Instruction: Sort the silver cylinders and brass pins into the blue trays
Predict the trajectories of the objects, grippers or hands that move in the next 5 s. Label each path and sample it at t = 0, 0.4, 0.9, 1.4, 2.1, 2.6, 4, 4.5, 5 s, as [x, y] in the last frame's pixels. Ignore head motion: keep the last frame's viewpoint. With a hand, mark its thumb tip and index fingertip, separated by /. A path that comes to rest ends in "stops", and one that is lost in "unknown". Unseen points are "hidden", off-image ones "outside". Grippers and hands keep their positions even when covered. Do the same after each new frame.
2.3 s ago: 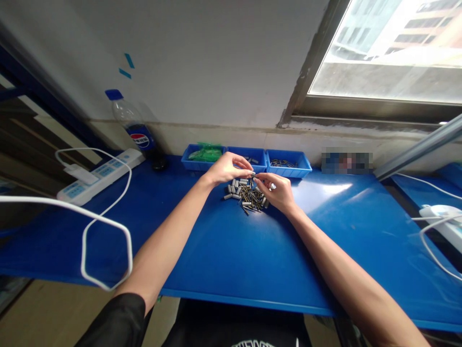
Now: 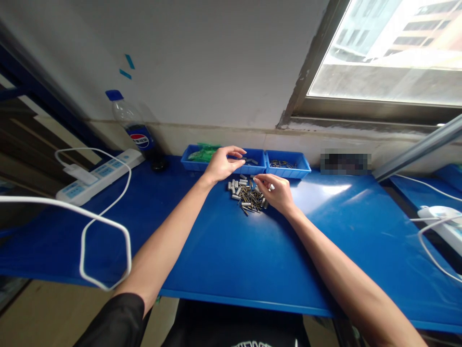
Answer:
silver cylinder: [230, 185] [233, 185] [237, 180] [253, 175] [246, 158] hidden hidden hidden hidden
silver cylinder: hidden hidden hidden hidden [236, 184] [235, 184] [244, 160] hidden hidden
silver cylinder: hidden hidden [234, 191] [234, 191] [234, 191] [234, 191] [234, 191] [235, 186] [241, 178]
left hand: [245, 164]/[246, 157] [227, 189]/[236, 182] [233, 183]/[239, 181] [255, 177]/[255, 175] [249, 167]/[252, 155] [231, 184]/[235, 184] [245, 163]/[249, 157] [231, 189]/[236, 184] [237, 183]/[242, 179]

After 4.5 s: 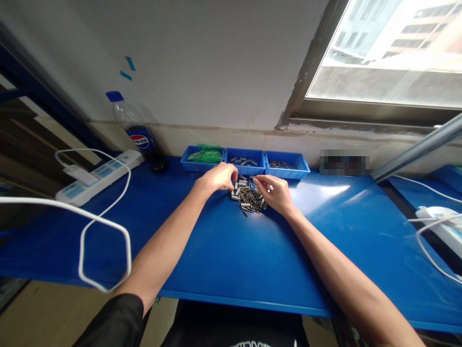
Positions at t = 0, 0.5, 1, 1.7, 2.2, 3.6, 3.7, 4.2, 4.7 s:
silver cylinder: [235, 186] [240, 179] [252, 178] [248, 158] hidden hidden hidden hidden hidden
silver cylinder: hidden hidden hidden [242, 182] [242, 180] [255, 174] [254, 174] hidden hidden
left hand: [230, 190]/[236, 184] [237, 183]/[241, 180] [254, 182]/[254, 179] [250, 163]/[252, 157] [238, 179]/[246, 179] [257, 177]/[256, 172] [256, 175]/[255, 172] [247, 178]/[251, 177] [241, 183]/[246, 182]

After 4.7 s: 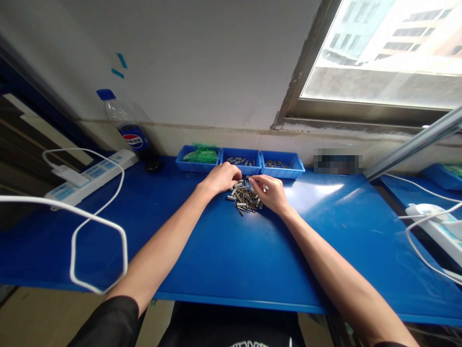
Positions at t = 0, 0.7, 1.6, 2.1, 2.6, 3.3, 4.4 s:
silver cylinder: [238, 180] [248, 174] hidden hidden hidden hidden hidden
silver cylinder: hidden hidden [239, 184] [240, 180] [249, 174] hidden hidden
left hand: [236, 183]/[242, 182] [251, 175]/[251, 172] [239, 185]/[242, 184] [238, 181]/[243, 180] [250, 176]/[251, 174] [239, 173]/[240, 173] [229, 185]/[229, 185]

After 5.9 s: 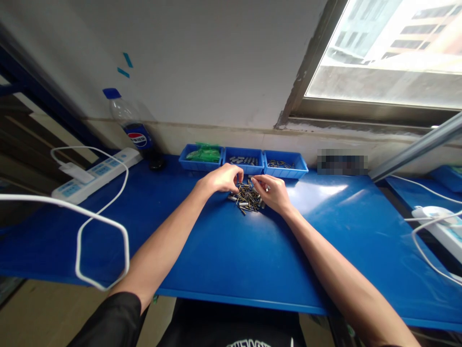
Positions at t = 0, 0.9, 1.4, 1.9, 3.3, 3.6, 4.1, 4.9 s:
silver cylinder: [238, 186] [249, 175] [250, 164] hidden hidden hidden hidden hidden
silver cylinder: [232, 199] [232, 199] [232, 199] [234, 192] [249, 164] hidden hidden hidden
brass pin: hidden hidden hidden hidden hidden [236, 185] [239, 180] [256, 173]
left hand: [235, 191]/[240, 185] [250, 178]/[253, 175] [250, 169]/[251, 166] [230, 196]/[236, 188] [247, 170]/[251, 166] [232, 188]/[239, 184] [233, 180]/[241, 179] [254, 176]/[254, 171]
right hand: [254, 181]/[251, 182] [253, 182]/[251, 182] [253, 181]/[251, 181] [253, 182]/[251, 182] [253, 182]/[250, 182] [253, 182]/[250, 182] [254, 181]/[251, 182] [263, 174]/[262, 172]

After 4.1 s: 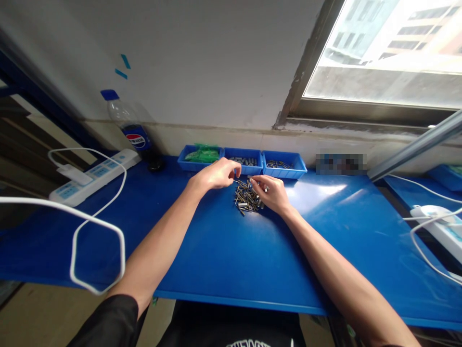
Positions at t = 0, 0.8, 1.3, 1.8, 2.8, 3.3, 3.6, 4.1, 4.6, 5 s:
brass pin: [238, 180] [255, 173] [272, 167] hidden hidden hidden hidden hidden hidden hidden
brass pin: hidden hidden hidden [242, 180] [258, 175] [271, 166] hidden hidden hidden hidden
brass pin: hidden hidden hidden hidden hidden hidden hidden [246, 178] [258, 176] [272, 164]
left hand: [232, 181]/[239, 180] [253, 177]/[253, 172] [236, 183]/[247, 183] [235, 181]/[243, 182] [257, 175]/[256, 173] [238, 182]/[247, 182] [239, 182]/[245, 184] [243, 178]/[248, 179] [257, 178]/[255, 174] [241, 182]/[249, 180]
right hand: [252, 182]/[250, 182] [262, 174]/[261, 172] [273, 170]/[272, 169] [271, 172]/[267, 174] [263, 176]/[261, 175] [275, 169]/[276, 162] [275, 169]/[275, 165] [274, 169]/[272, 167] [262, 178]/[260, 175] [274, 169]/[275, 162]

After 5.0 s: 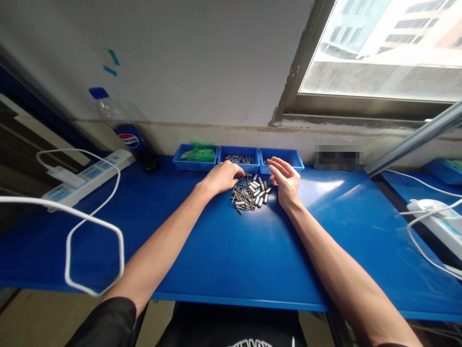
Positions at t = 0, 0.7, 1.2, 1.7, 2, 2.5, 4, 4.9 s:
brass pin: hidden [248, 176] [253, 173] [274, 162] hidden hidden hidden hidden
brass pin: hidden hidden hidden [216, 197] [221, 204] [241, 177] hidden hidden
left hand: [237, 180]/[245, 178] [245, 175]/[252, 174] [251, 175]/[254, 170] [234, 185]/[236, 183] [219, 202]/[227, 192] [239, 182]/[245, 179] [240, 183]/[246, 181] [245, 185]/[245, 179]
right hand: [270, 167]/[272, 159] [269, 168]/[268, 165] [257, 176]/[256, 173] [275, 166]/[277, 157] [273, 167]/[274, 162] [269, 168]/[269, 165] [269, 169]/[268, 165] [266, 168]/[266, 163]

